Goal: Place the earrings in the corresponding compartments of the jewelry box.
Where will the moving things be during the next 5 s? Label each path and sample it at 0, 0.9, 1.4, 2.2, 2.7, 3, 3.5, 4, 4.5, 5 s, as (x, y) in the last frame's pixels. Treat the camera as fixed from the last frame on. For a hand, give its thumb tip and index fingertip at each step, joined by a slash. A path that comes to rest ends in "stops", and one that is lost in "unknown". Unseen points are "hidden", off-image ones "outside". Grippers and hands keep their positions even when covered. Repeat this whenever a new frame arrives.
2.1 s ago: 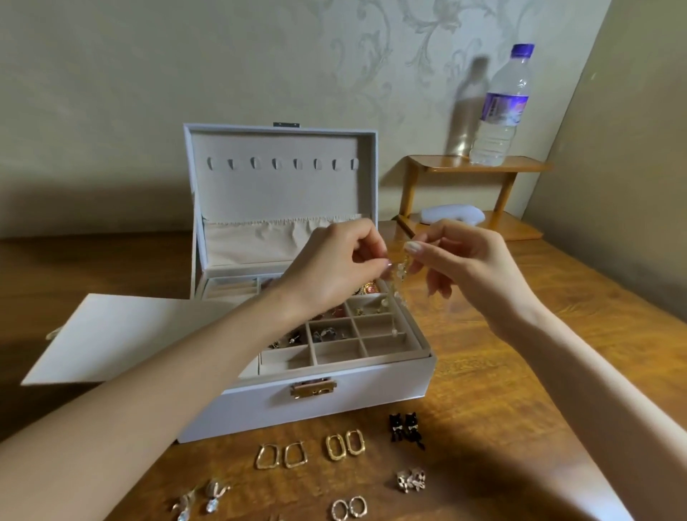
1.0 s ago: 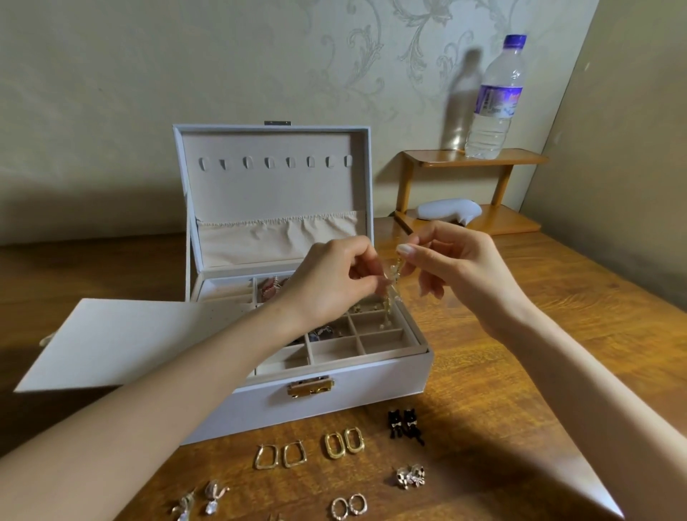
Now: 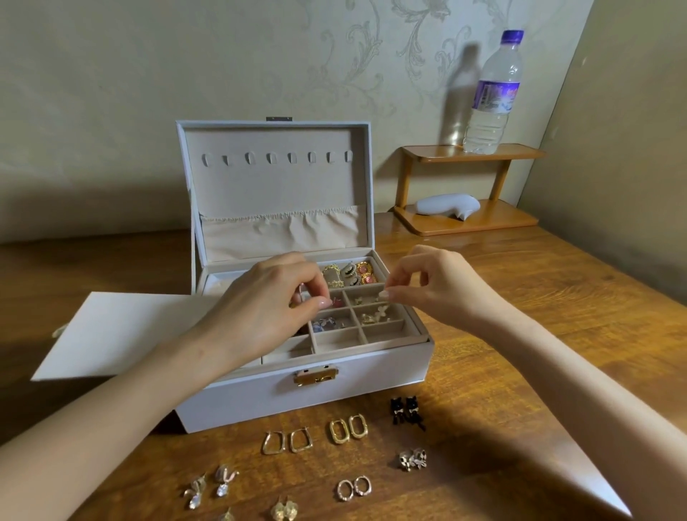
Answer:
dark purple wavy earring: hidden outside outside outside outside outside (173, 395) (291, 327) (301, 340) hidden
dark purple wavy earring: hidden outside outside outside outside outside (233, 361) (315, 304) (326, 314) (324, 315)
left hand: (331, 297)/(331, 299) (316, 357)/(303, 348) (233, 415)/(239, 385) outside outside outside (173, 396)/(157, 388) (289, 323)/(292, 303) (310, 335)/(316, 323) (295, 342)/(297, 333)
right hand: (381, 292)/(386, 291) (390, 288)/(399, 267) (385, 297)/(395, 273) (318, 405)/(315, 379) outside outside (214, 366)/(203, 357) (310, 299)/(300, 293) (322, 302)/(316, 299) (320, 303)/(312, 300)

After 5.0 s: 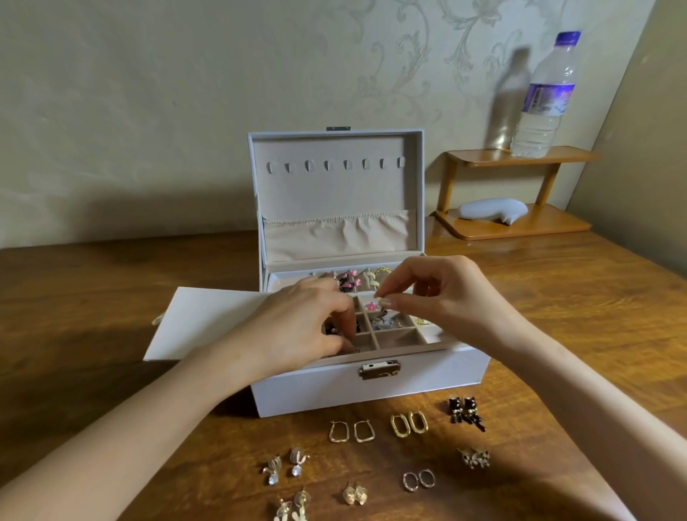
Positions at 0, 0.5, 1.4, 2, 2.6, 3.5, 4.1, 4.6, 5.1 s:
dark purple wavy earring: (382, 314) (363, 323) (372, 338) (357, 345) stops
black cat earring: (455, 408) (455, 408) (455, 408) (455, 408) (455, 408) (455, 408) (465, 407) (423, 317) (410, 313)
black cat earring: (471, 410) (471, 410) (471, 410) (471, 410) (471, 410) (471, 410) (474, 409) (482, 342) (450, 313)
left hand: (356, 338)/(358, 330) (346, 340)/(339, 328) (325, 287)/(318, 295) (329, 293)/(332, 298) (319, 280)/(323, 287) (436, 397)/(430, 378) (456, 398)/(453, 404) (435, 325)/(418, 311) (422, 320)/(417, 310)
right hand: (383, 302)/(377, 298) (364, 315)/(357, 312) (359, 326)/(349, 327) (359, 335)/(352, 334) (350, 341)/(340, 346) (462, 393)/(462, 375) (471, 425)/(473, 406) (480, 358)/(480, 343) (449, 319)/(447, 308)

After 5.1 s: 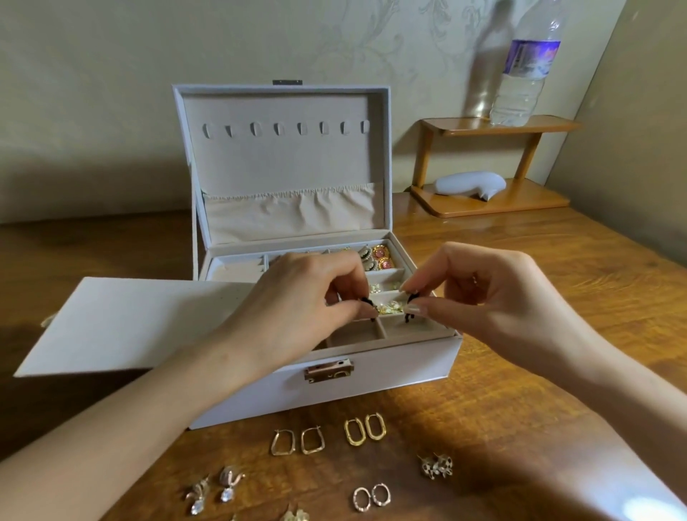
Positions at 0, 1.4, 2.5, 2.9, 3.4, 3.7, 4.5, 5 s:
black cat earring: (367, 304) hidden (337, 328) (339, 332) (341, 337) stops
black cat earring: (411, 305) (383, 296) (404, 292) (408, 293) (376, 316) (350, 331) (342, 337) (347, 342)
left hand: (380, 312)/(374, 301) (365, 316)/(371, 312) (363, 319)/(353, 318) (365, 319)/(372, 320) (307, 275)/(303, 272) (278, 284)/(281, 280) (280, 305)/(285, 301) (258, 366)/(266, 347)
right hand: (409, 312)/(406, 299) (378, 298)/(374, 288) (398, 295)/(397, 282) (403, 295)/(402, 284) (372, 319)/(360, 314) (348, 335)/(336, 328) (345, 335)/(339, 330) (390, 370)/(376, 348)

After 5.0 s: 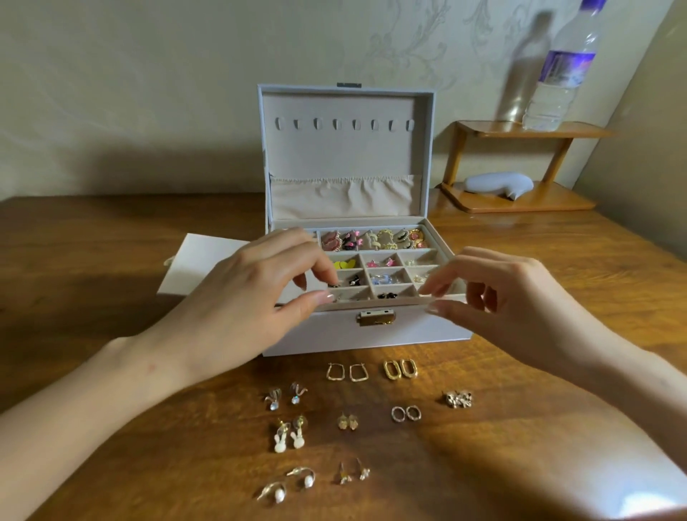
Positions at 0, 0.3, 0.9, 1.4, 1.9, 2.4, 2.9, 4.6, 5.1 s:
pearl hook earring: (274, 493) (274, 493) (274, 493) (273, 491) (268, 489) (290, 409) hidden (427, 283) hidden
pearl hook earring: (304, 477) (304, 477) (304, 477) (295, 485) (365, 393) (424, 317) (474, 252) (442, 278) hidden
left hand: (332, 297)/(336, 287) (303, 345)/(309, 330) (295, 431)/(280, 416) (287, 505)/(272, 481) (278, 501)/(269, 477) (294, 413)/(278, 413) (444, 274)/(437, 265) (395, 269)/(394, 273) (301, 368)/(300, 358)
right hand: (431, 310)/(419, 297) (444, 368)/(424, 343) (436, 376)/(420, 366) (279, 484)/(276, 465) (295, 507)/(291, 493) (360, 397)/(343, 388) (474, 252)/(470, 226) (433, 264)/(428, 257) (439, 342)/(433, 299)

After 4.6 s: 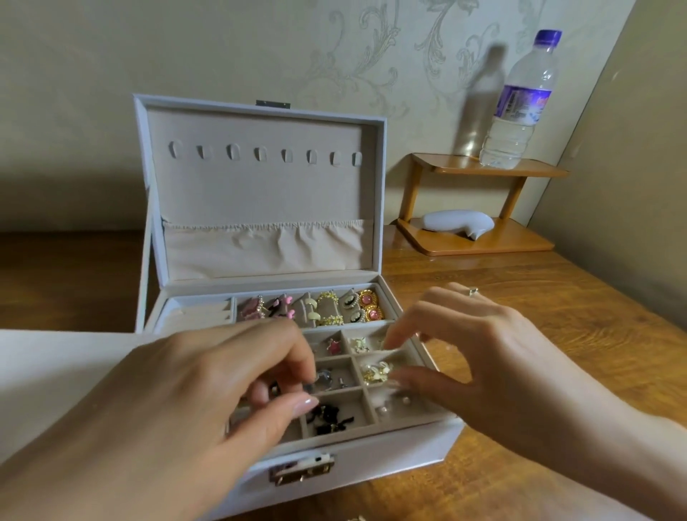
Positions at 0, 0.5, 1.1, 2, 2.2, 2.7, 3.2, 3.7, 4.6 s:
gray rectangular tray cover: (75, 381) (75, 381) (67, 385) (311, 386) (314, 368) (301, 421) stops
thick gold oval hoop earring: outside outside outside outside outside outside outside outside (173, 313)
thick gold oval hoop earring: outside outside outside outside outside outside outside outside (263, 348)
left hand: (327, 405)/(327, 409) outside outside/(130, 507) (262, 507)/(257, 405) (259, 508)/(257, 407) outside outside/(342, 488) (332, 517)/(328, 446) (175, 304)/(177, 309)
right hand: (390, 380)/(383, 355) (405, 519)/(393, 425) (367, 476)/(364, 407) (401, 368)/(394, 351) (393, 361)/(392, 352) (337, 506)/(337, 485) outside/(355, 510) outside (269, 372)/(272, 354)

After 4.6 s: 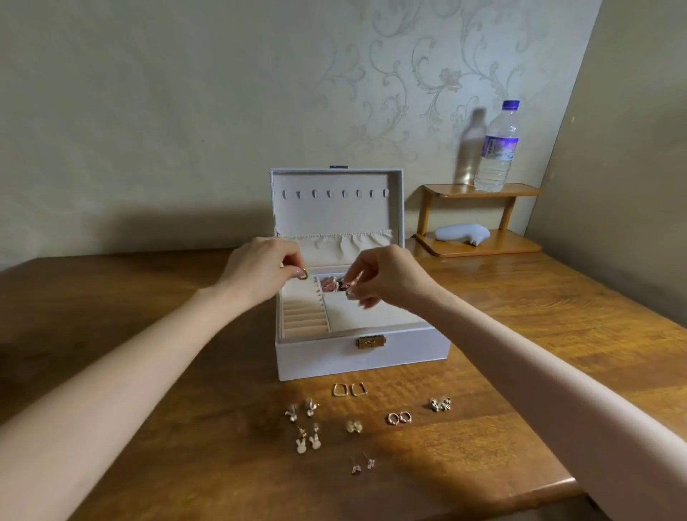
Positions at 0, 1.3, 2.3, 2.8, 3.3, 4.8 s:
thick gold oval hoop earring: (348, 287) (307, 278) stops
thin square hoop earring: (340, 390) (340, 390) (343, 386) (344, 378) (286, 282) (292, 284)
thin square hoop earring: (359, 389) (359, 389) (354, 389) (354, 379) (326, 282) (306, 283)
left hand: (303, 269)/(304, 272) (287, 269)/(294, 262) (331, 369)/(339, 357) (360, 373)/(347, 364) (293, 273)/(292, 270) (295, 285)/(297, 261)
right hand: (352, 297)/(353, 288) (317, 272)/(304, 275) (355, 387)/(352, 372) (351, 380)/(357, 371) (331, 280)/(332, 276) (322, 274)/(310, 263)

